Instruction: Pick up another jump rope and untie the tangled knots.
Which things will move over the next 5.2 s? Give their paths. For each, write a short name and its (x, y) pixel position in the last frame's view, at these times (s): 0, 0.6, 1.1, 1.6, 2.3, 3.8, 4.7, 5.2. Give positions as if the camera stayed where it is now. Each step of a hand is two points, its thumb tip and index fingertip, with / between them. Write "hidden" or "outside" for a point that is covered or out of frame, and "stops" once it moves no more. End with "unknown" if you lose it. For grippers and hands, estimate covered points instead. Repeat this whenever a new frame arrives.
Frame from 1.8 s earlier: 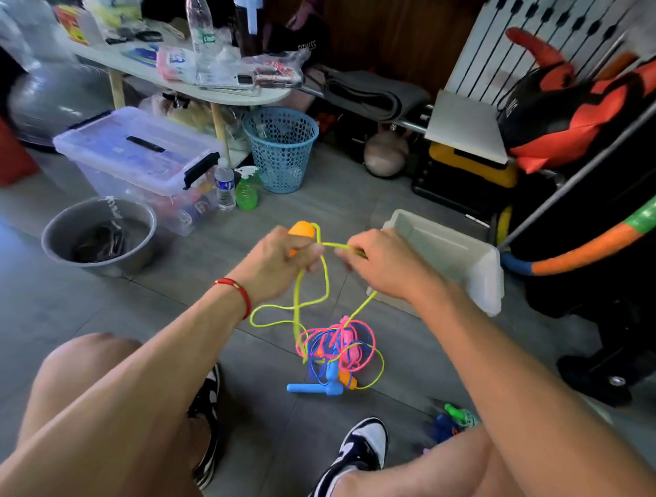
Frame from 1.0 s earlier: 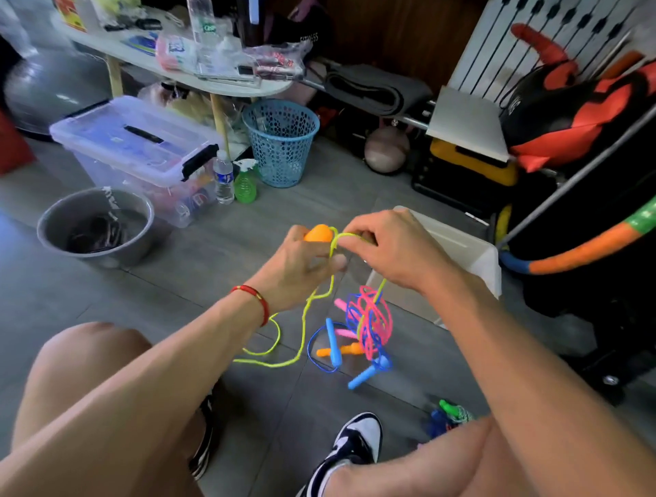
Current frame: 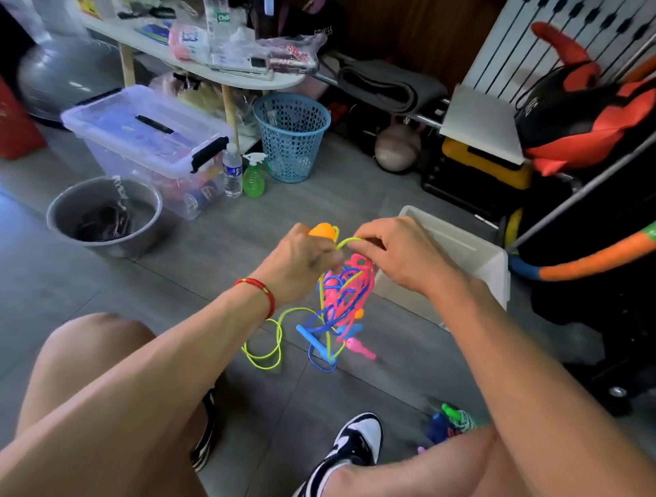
yellow jump rope with orange handles: (325, 241) (247, 230) (331, 251) (287, 258) (314, 256) (319, 251) (315, 271) (284, 275)
tangled pink and blue jump ropes: (343, 302) (373, 323) (348, 324) (381, 309) (343, 297) (356, 291) (384, 356) (384, 356)
left hand: (347, 260)/(338, 266) (259, 244)/(249, 227) (336, 258)/(337, 272) (302, 233)/(298, 250) (331, 244)/(326, 263) (329, 242)/(294, 249) (330, 262)/(322, 279) (285, 274)/(273, 232)
right hand: (348, 241)/(358, 252) (382, 277)/(392, 288) (348, 276)/(365, 280) (366, 278)/(369, 263) (362, 272)/(364, 267) (369, 266)/(381, 283) (338, 246)/(322, 266) (349, 247)/(344, 249)

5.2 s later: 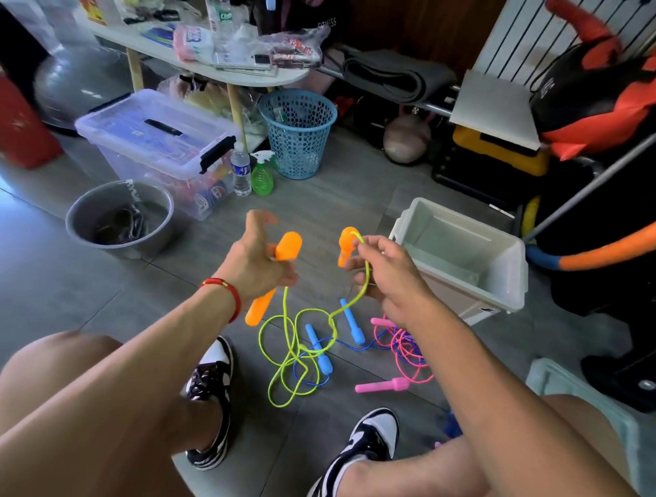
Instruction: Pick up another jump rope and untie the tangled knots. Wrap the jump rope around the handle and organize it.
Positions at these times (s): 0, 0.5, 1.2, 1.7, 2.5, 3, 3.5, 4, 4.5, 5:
yellow jump rope with orange handles: (292, 272) (283, 255) (327, 274) (326, 288) (232, 187) (206, 166) (211, 197) (259, 196) (316, 209) (294, 178)
left hand: (293, 270)/(280, 229) (283, 249)/(279, 240) (329, 275)/(349, 270) (333, 306)/(343, 302) (244, 206)/(250, 213) (223, 181)/(230, 180) (222, 202)/(222, 210) (251, 228)/(238, 236) (314, 230)/(317, 239) (300, 194)/(304, 197)
right hand: (357, 242)/(352, 244) (347, 247)/(342, 261) (362, 223)/(357, 235) (324, 251)/(325, 242) (327, 286)/(338, 309) (303, 299)/(322, 312) (374, 143)/(363, 159) (395, 141)/(387, 139) (314, 208)/(311, 195) (314, 221)/(312, 245)

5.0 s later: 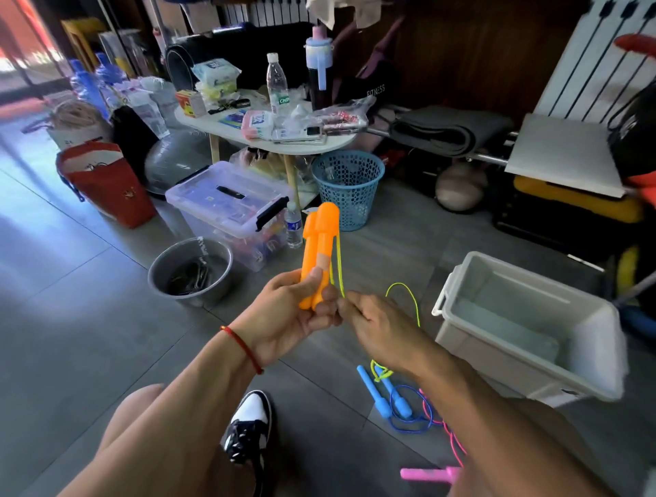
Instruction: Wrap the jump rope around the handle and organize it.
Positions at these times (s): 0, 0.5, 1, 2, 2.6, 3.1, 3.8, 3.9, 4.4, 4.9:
yellow jump rope with orange handles: (320, 254) (340, 284) (284, 271) (386, 405) (365, 322) (302, 309) (305, 347) (319, 366) (369, 441) (368, 400)
left hand: (324, 270)/(329, 272) (333, 308)/(362, 315) (285, 286)/(287, 294) (347, 413)/(350, 415) (339, 350)/(335, 358) (282, 336)/(286, 344) (278, 366)/(280, 356) (285, 379)/(291, 370) (336, 434)/(338, 426) (330, 416)/(322, 407)
right hand: (338, 296)/(338, 320) (334, 334)/(338, 355) (365, 331)/(367, 357) (409, 319)/(414, 322) (379, 328)/(385, 337) (337, 351)/(344, 373) (352, 371)/(360, 363) (363, 359)/(355, 357) (354, 356)/(354, 346) (365, 406)/(361, 406)

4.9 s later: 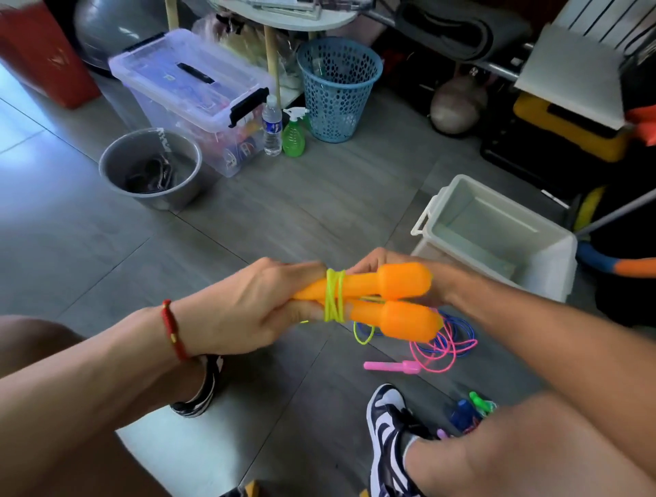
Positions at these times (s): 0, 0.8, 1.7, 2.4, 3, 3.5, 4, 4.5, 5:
yellow jump rope with orange handles: (361, 297) (301, 212) (319, 227) (299, 200) (350, 281) (373, 308) (310, 217) (317, 243) (366, 309)
left hand: (329, 306)/(318, 299) (276, 232)/(269, 235) (316, 209)/(331, 229) (299, 215)/(294, 216) (350, 292)/(342, 257) (370, 337)/(357, 265) (322, 246)/(298, 236) (320, 264)/(313, 230) (372, 333)/(356, 295)
right hand: (353, 304)/(348, 304) (332, 241)/(317, 262) (314, 243)/(321, 264) (348, 241)/(340, 259) (345, 262)/(358, 252) (358, 270)/(359, 262) (332, 263)/(331, 282) (336, 275)/(347, 274) (360, 290)/(383, 273)

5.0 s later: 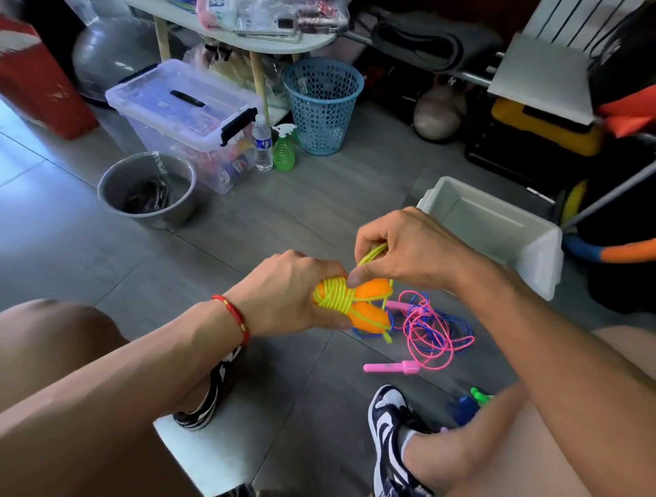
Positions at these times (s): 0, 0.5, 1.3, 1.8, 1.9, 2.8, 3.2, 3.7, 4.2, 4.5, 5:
yellow jump rope with orange handles: (351, 299) (363, 317) (303, 223) (333, 209) (324, 214) (285, 217) (289, 215) (303, 213) (290, 232) (265, 217) (275, 223)
left hand: (357, 321)/(342, 288) (363, 349)/(376, 267) (316, 244)/(292, 225) (326, 239)/(316, 212) (331, 256)/(320, 216) (294, 228)/(282, 219) (303, 231)/(270, 214) (300, 229)/(283, 224) (309, 250)/(312, 250) (281, 230)/(276, 232) (289, 240)/(274, 243)
right hand: (343, 281)/(364, 264) (355, 261)/(361, 265) (334, 247)/(326, 272) (323, 203)/(350, 261) (327, 202)/(339, 251) (322, 234)/(312, 252) (316, 236)/(314, 256) (296, 228)/(332, 259) (298, 230)/(306, 250) (298, 241)/(322, 254) (312, 246)/(333, 256)

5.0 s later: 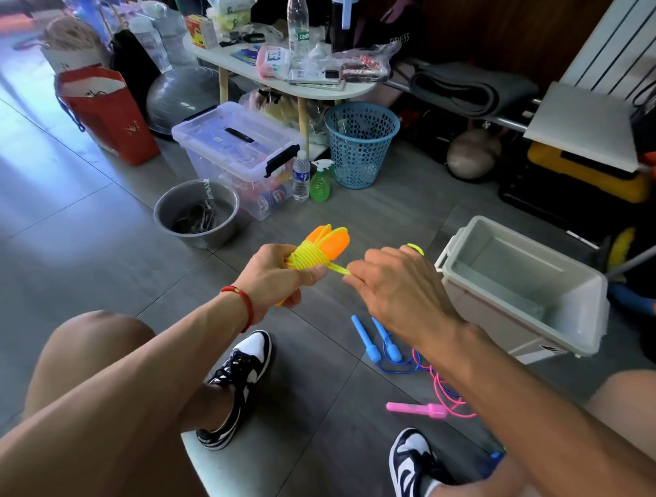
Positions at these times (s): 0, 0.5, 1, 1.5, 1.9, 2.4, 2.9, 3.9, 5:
yellow jump rope with orange handles: (315, 252) (353, 311) (365, 333) (379, 337) (348, 252) (338, 257) (362, 231) (328, 209) (315, 217)
left hand: (326, 269)/(311, 271) (351, 327)/(339, 309) (376, 356)/(357, 316) (375, 366)/(372, 327) (349, 284)/(328, 243) (342, 277)/(332, 251) (352, 252)/(346, 219) (322, 230)/(307, 198) (307, 233)/(295, 217)
right hand: (348, 276)/(368, 287) (355, 305)/(374, 299) (362, 319)/(363, 305) (392, 298)/(385, 294) (360, 280)/(351, 298) (349, 278)/(374, 304) (351, 232)/(353, 263) (317, 223)/(355, 266) (317, 244)/(312, 262)

